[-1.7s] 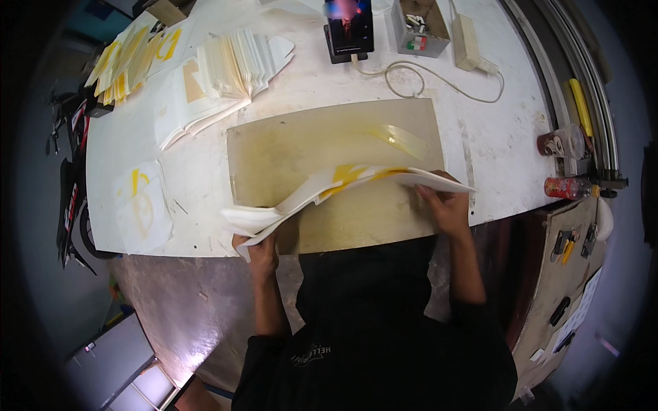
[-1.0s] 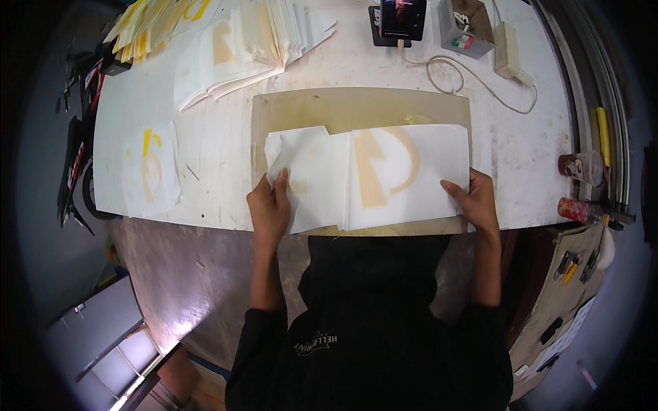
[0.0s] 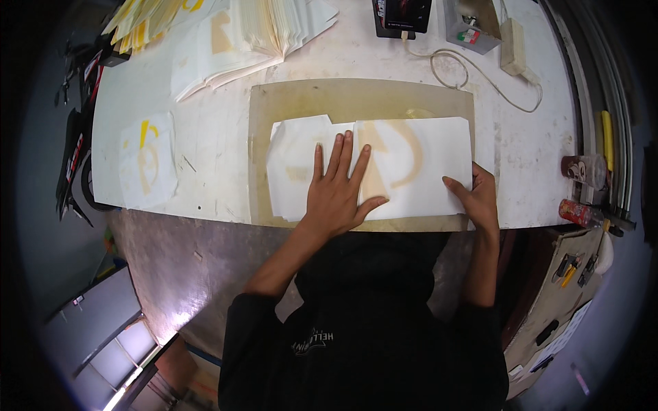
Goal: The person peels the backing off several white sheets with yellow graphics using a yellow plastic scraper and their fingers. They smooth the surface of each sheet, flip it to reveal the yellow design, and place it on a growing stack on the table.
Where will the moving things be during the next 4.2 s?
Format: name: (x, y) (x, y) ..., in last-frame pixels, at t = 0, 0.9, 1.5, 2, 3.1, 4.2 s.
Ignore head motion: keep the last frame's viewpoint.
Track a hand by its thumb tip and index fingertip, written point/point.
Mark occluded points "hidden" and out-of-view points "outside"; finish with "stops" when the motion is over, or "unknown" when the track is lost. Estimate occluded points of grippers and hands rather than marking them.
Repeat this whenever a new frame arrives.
stack of white sheets with yellow graphics: (360, 170) (391, 174) (375, 171) (372, 153) (378, 161) (380, 164)
short white sheet with yellow logo: (409, 167) (315, 152) (185, 186) stops
left hand: (383, 197)/(366, 148) (262, 135)/(259, 135) (286, 162)/(259, 137) (280, 167)/(262, 152) (284, 178)/(278, 176) (272, 177)/(268, 167)
right hand: (446, 180)/(447, 168) (451, 171)/(452, 168) (466, 180)/(470, 177) (480, 178)/(488, 175) (464, 184)/(463, 175) (455, 185)/(453, 177)

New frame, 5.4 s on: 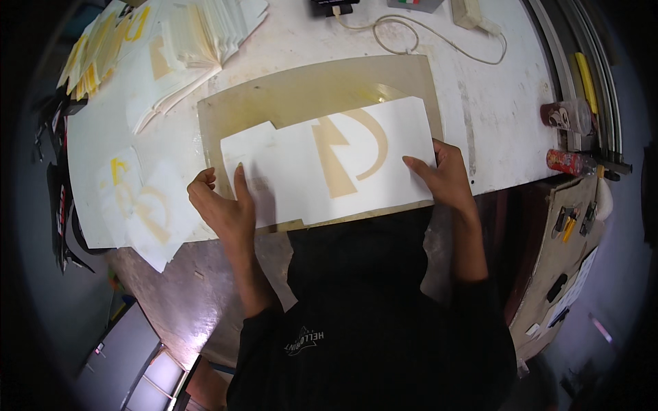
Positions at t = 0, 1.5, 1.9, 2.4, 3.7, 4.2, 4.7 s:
stack of white sheets with yellow graphics: (329, 164) (326, 166) (324, 163) (329, 163) (303, 167) (304, 165) (309, 162)
left hand: (245, 169)/(230, 172) (350, 183)/(342, 173) (348, 180)/(339, 170) (348, 179)/(340, 169) (343, 173)/(339, 173) (342, 173)/(337, 173) (337, 166)/(334, 168)
right hand: (407, 159)/(407, 150) (425, 163)/(426, 162) (418, 168)/(423, 163) (423, 162)/(425, 160) (364, 189)/(363, 170) (364, 188)/(359, 170) (370, 149)/(372, 129)

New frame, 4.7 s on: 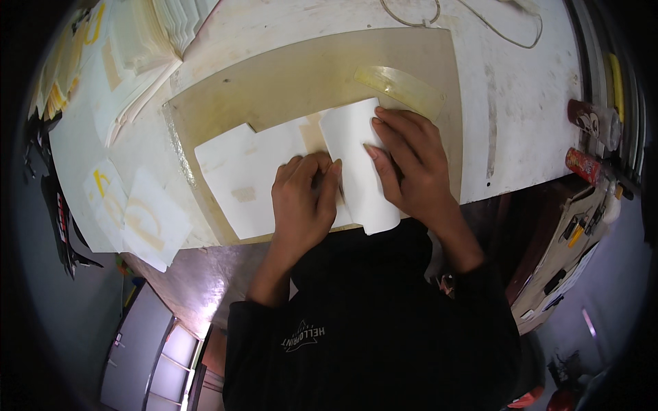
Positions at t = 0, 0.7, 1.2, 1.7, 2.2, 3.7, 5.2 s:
stack of white sheets with yellow graphics: (300, 167) (308, 160) (306, 163) (299, 169) (300, 170) (305, 171) (328, 160)
left hand: (334, 168)/(330, 171) (333, 169)/(330, 173) (335, 169)/(334, 172) (338, 170)/(335, 174) (341, 171)/(336, 176) (362, 180)/(356, 130) (355, 170)/(351, 137)
right hand: (374, 150)/(376, 126) (372, 157)/(371, 124) (375, 156)/(377, 124) (377, 155)/(378, 123) (382, 157)/(380, 126) (383, 130)/(373, 108) (424, 185)/(438, 174)

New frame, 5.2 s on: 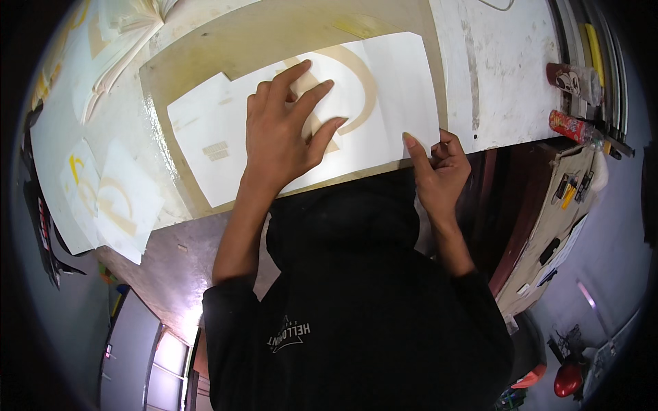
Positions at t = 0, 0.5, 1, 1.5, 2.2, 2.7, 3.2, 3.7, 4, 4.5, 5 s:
stack of white sheets with yellow graphics: (306, 115) (312, 112) (282, 120) (281, 122) (277, 126) (280, 126) stops
yellow plastic scraper: (360, 27) (360, 27) (360, 27) (360, 27) (360, 27) (360, 27) (360, 27) (396, 128) (378, 92) (382, 126) (358, 34)
left hand: (335, 123)/(330, 86) (331, 125)/(324, 88) (326, 120)/(321, 85) (335, 119)/(336, 87) (339, 126)/(337, 91) (347, 136)/(338, 92) (371, 162)/(348, 85) (371, 162)/(347, 83) (372, 163)/(340, 82) (370, 162)/(331, 81) (369, 160)/(335, 77)
right hand: (409, 139)/(422, 129) (405, 140)/(420, 130) (335, 188)/(352, 144) (364, 94)/(354, 66) (390, 150)/(363, 70) (395, 152)/(363, 70) (384, 64)/(386, 25) (401, 141)/(399, 119) (385, 105)/(383, 86) (389, 133)/(384, 115) (370, 50)/(367, 29)

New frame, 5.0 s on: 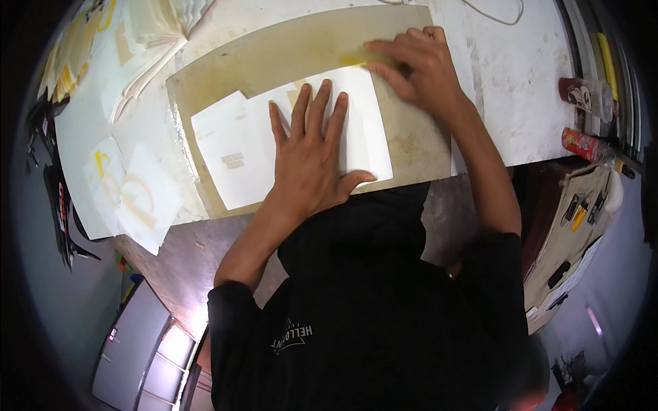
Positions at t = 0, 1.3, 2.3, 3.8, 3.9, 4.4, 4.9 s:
stack of white sheets with yellow graphics: (293, 138) (304, 137) (307, 138) (306, 138) (304, 138) (304, 137) (299, 138)
yellow plastic scraper: (362, 58) (356, 51) (284, 172) (226, 192) (225, 195) (224, 199) (224, 202)
left hand: (374, 176)/(343, 97) (425, 148)/(392, 94) (419, 132)/(392, 86) (419, 135)/(395, 89) (418, 135)/(392, 89) (413, 132)/(388, 87) (411, 133)/(391, 90)
right hand: (377, 71)/(373, 51) (357, 94)/(355, 81) (300, 157)/(301, 154) (232, 175)/(240, 171) (232, 176)/(239, 173) (235, 180)/(241, 177) (236, 177)/(245, 175)

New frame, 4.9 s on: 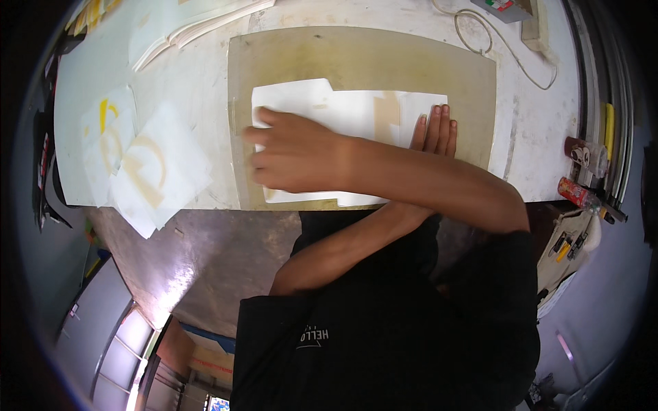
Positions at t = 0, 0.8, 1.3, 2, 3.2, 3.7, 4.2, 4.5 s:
yellow plastic scraper: (267, 191) (340, 177) (366, 178) (357, 168) (432, 159) (433, 179) (442, 82) (433, 84)
left hand: (455, 162)/(450, 122) (463, 168)/(453, 121) (465, 167)/(452, 120) (465, 167)/(452, 121) (413, 160)/(424, 122) (416, 185)/(410, 113) stops
right hand: (285, 167)/(298, 167) (334, 164)/(344, 163) (368, 168)/(373, 164) (366, 158)/(368, 156) (438, 175)/(444, 153) (445, 191)/(444, 172) (453, 99)/(452, 77) (444, 103)/(442, 86)

